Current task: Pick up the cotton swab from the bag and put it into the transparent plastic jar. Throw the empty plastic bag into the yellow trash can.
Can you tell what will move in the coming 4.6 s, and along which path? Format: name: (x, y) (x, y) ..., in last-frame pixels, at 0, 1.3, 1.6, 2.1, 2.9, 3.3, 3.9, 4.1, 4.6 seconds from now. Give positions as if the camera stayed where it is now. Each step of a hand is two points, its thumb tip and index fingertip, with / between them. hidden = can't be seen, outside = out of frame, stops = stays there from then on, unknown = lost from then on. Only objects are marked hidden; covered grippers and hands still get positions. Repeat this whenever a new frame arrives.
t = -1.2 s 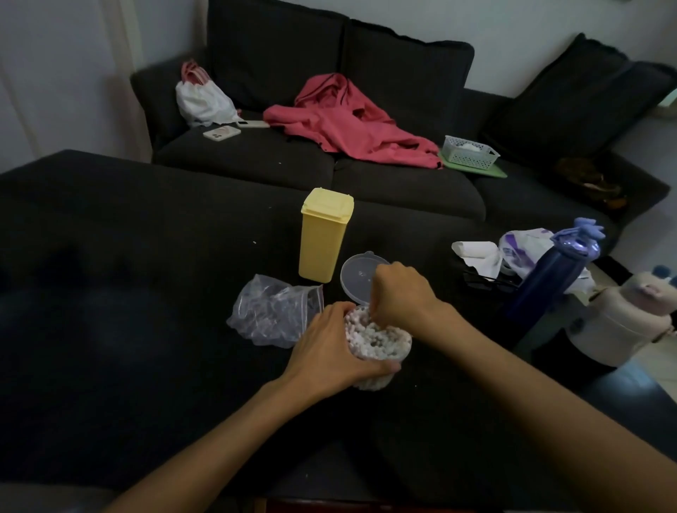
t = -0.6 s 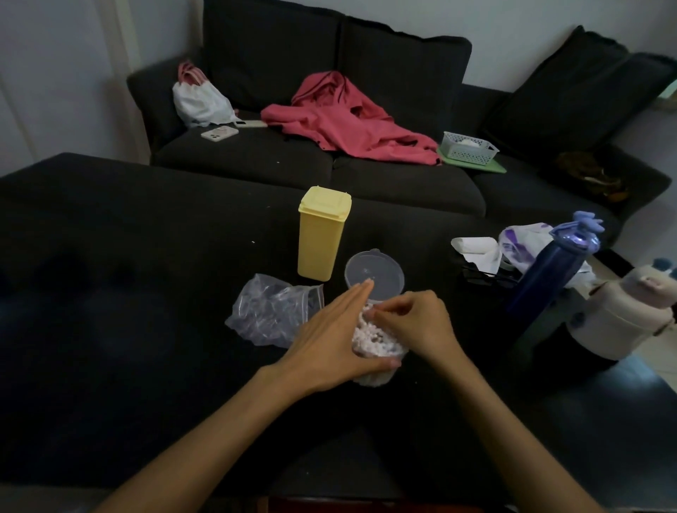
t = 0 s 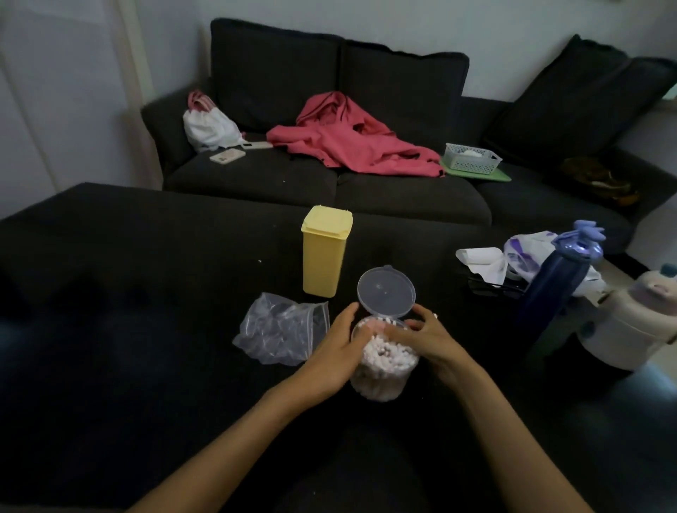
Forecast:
clear plastic bag: (281, 330) (302, 330) (283, 332) (305, 258) (341, 270) (381, 225) (358, 257) (361, 208) (314, 227)
small yellow trash can: (325, 252) (325, 252) (325, 252) (325, 252) (321, 259) (339, 256) (317, 241) stops
round transparent jar lid: (386, 292) (381, 340) (388, 339) stops
left hand: (377, 315)/(359, 294) (321, 360)/(320, 278) (278, 351)/(270, 294) (292, 237)/(299, 245) (334, 215)/(326, 210) (328, 178)/(316, 206) (321, 156)/(320, 158) (321, 169)/(321, 168) (336, 176)/(336, 174)
right hand: (373, 318)/(404, 308) (368, 340)/(376, 340) (300, 355)/(291, 293) (302, 253)/(309, 248) (329, 258)/(327, 251) (364, 220)/(365, 200) (349, 240)/(342, 225) (362, 186)/(360, 180) (311, 222)/(311, 225)

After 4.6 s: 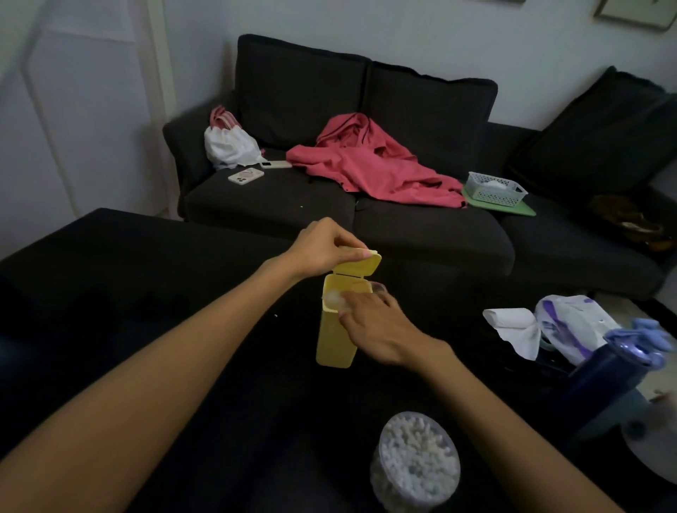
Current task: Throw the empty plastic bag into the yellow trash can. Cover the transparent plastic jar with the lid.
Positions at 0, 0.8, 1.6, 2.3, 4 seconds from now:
round transparent jar lid: (419, 456) (419, 456) (419, 456) (426, 458) (403, 430)
white cotton swab: (472, 420) (472, 420) (472, 420) (474, 429) (447, 423)
left hand: (369, 254)/(369, 247) (364, 282)/(366, 272) (408, 420)/(421, 401) outside/(432, 394) (423, 453)/(430, 403)
right hand: (340, 305)/(337, 300) (383, 305)/(370, 309) (491, 413)/(484, 404) (467, 441)/(454, 441) (434, 429)/(422, 423)

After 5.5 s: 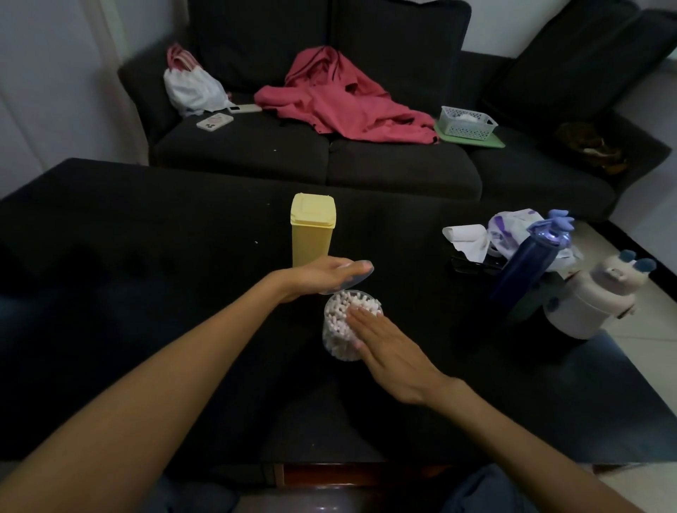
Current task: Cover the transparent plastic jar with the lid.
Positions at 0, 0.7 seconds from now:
round transparent jar lid: (351, 278) (352, 316)
left hand: (371, 267)/(368, 269) (332, 349)/(347, 324)
right hand: (353, 338)/(343, 310) (365, 350)/(359, 316)

